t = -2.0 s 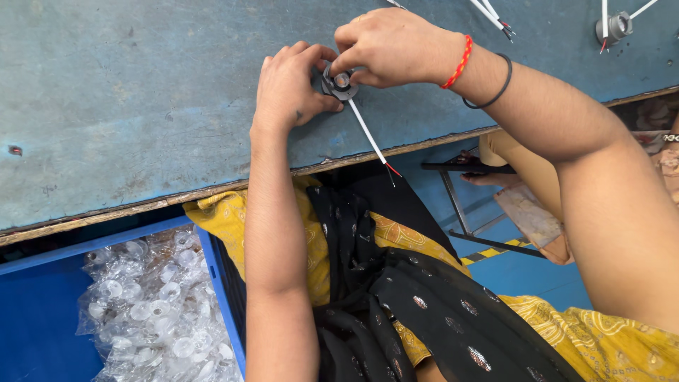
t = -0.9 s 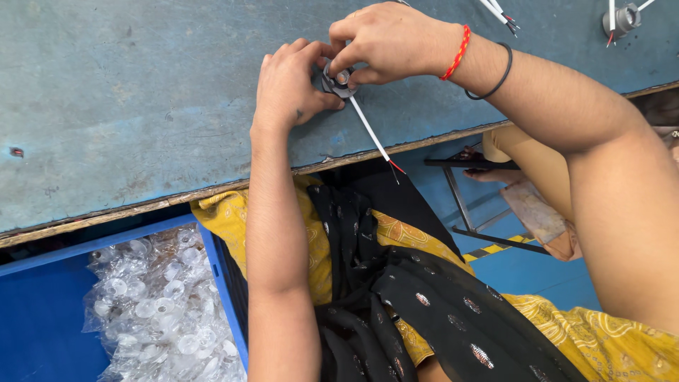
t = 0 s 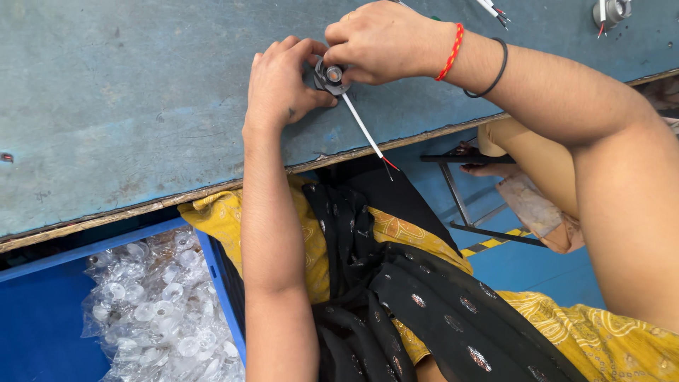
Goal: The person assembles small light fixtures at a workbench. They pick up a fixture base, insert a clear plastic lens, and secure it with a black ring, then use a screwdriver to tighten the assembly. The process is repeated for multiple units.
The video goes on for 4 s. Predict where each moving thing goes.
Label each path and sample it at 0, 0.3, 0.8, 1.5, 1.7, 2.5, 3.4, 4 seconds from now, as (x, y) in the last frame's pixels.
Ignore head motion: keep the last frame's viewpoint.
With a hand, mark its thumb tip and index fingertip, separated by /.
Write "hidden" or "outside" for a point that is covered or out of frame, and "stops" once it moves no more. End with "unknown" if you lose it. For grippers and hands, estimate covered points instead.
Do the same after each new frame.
right hand: (350, 81)/(334, 66) (338, 83)/(346, 58) (343, 87)/(343, 63) (343, 83)/(342, 59) (351, 82)/(338, 66) (349, 84)/(344, 67) (336, 86)/(338, 71) (330, 83)/(337, 72)

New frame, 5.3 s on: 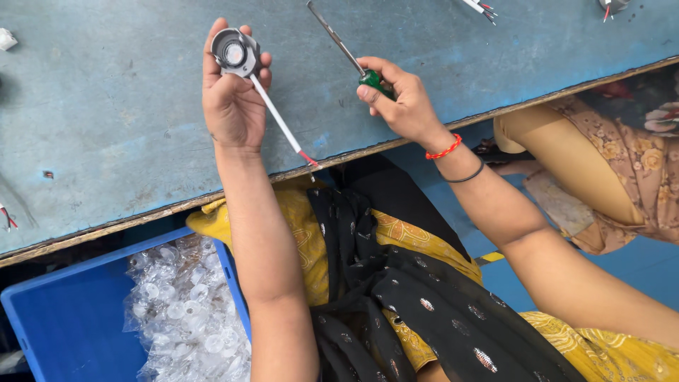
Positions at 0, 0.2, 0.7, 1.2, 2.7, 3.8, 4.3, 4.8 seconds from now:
gray round light fixture with white cable: (237, 54) (239, 51) (251, 22) (267, 40) (268, 22) (306, 44) (248, 48) (266, 48)
green-handled screwdriver: (361, 72) (357, 78) (344, 77) (350, 77) (348, 74) (341, 72) (358, 92) (350, 107)
left hand: (245, 78)/(218, 20) (223, 53)/(196, 1) outside (246, 15)/outside (267, 42)/outside (295, 33)/outside (196, 18)/(244, 9) (225, 18)/(263, 0)
right hand: (362, 92)/(358, 67) (348, 98)/(345, 73) (334, 106)/(332, 68) (339, 100)/(336, 67) (334, 96)/(335, 62) (327, 87)/(323, 59) (347, 111)/(342, 80) (342, 131)/(342, 93)

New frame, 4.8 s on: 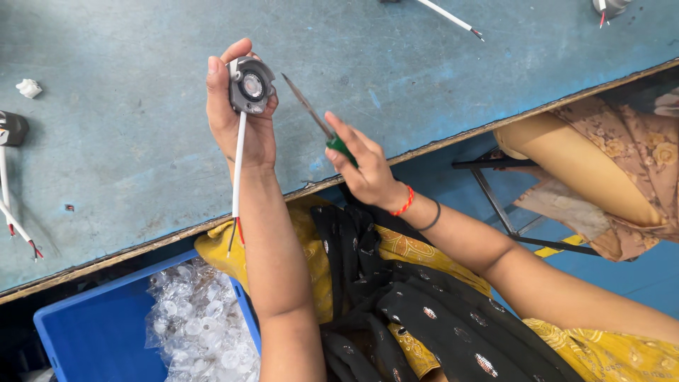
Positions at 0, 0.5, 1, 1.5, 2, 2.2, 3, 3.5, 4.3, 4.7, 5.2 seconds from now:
gray round light fixture with white cable: (250, 86) (252, 79) (236, 38) (247, 38) (196, 60) (221, 77) (288, 119) (283, 116) (286, 110) (293, 110) (282, 107)
green-handled screwdriver: (328, 134) (313, 145) (300, 96) (303, 97) (319, 88) (324, 91) (332, 92) stops
left hand: (209, 65)/(244, 43) (212, 67)/(235, 33) (199, 23)/outside (214, 22)/outside (152, 63)/(186, 27) (169, 66)/(213, 42) (249, 94)/(290, 92) (246, 94)/(280, 89) (255, 89)/(283, 92) (268, 96)/(284, 91) (255, 92)/(277, 76)
right hand: (332, 153)/(328, 117) (319, 165)/(315, 133) (304, 119)/(297, 87) (304, 120)/(296, 85) (312, 108)/(305, 75) (325, 109)/(321, 82) (305, 135)/(292, 107) (295, 135)/(297, 116) (297, 122)/(293, 103) (304, 126)/(295, 104) (298, 116)/(288, 96)

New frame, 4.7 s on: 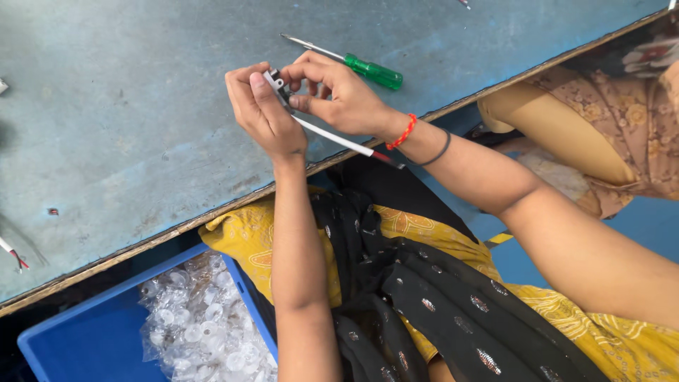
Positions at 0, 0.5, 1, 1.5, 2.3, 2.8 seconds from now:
gray round light fixture with white cable: (279, 90) (267, 88) (263, 102) (257, 101) (225, 94) (231, 91)
green-handled screwdriver: (346, 60) (346, 60) (346, 60) (346, 60) (339, 67) (309, 123)
left hand: (252, 76)/(268, 71) (235, 74)/(257, 55) (236, 81)/(241, 60) (230, 88)/(234, 68) (189, 86)/(217, 70) (195, 75)/(217, 57)
right hand: (292, 107)/(281, 84) (285, 97)/(273, 76) (275, 114)/(267, 89) (271, 111)/(268, 88) (350, 80)/(347, 60) (323, 137)/(315, 110)

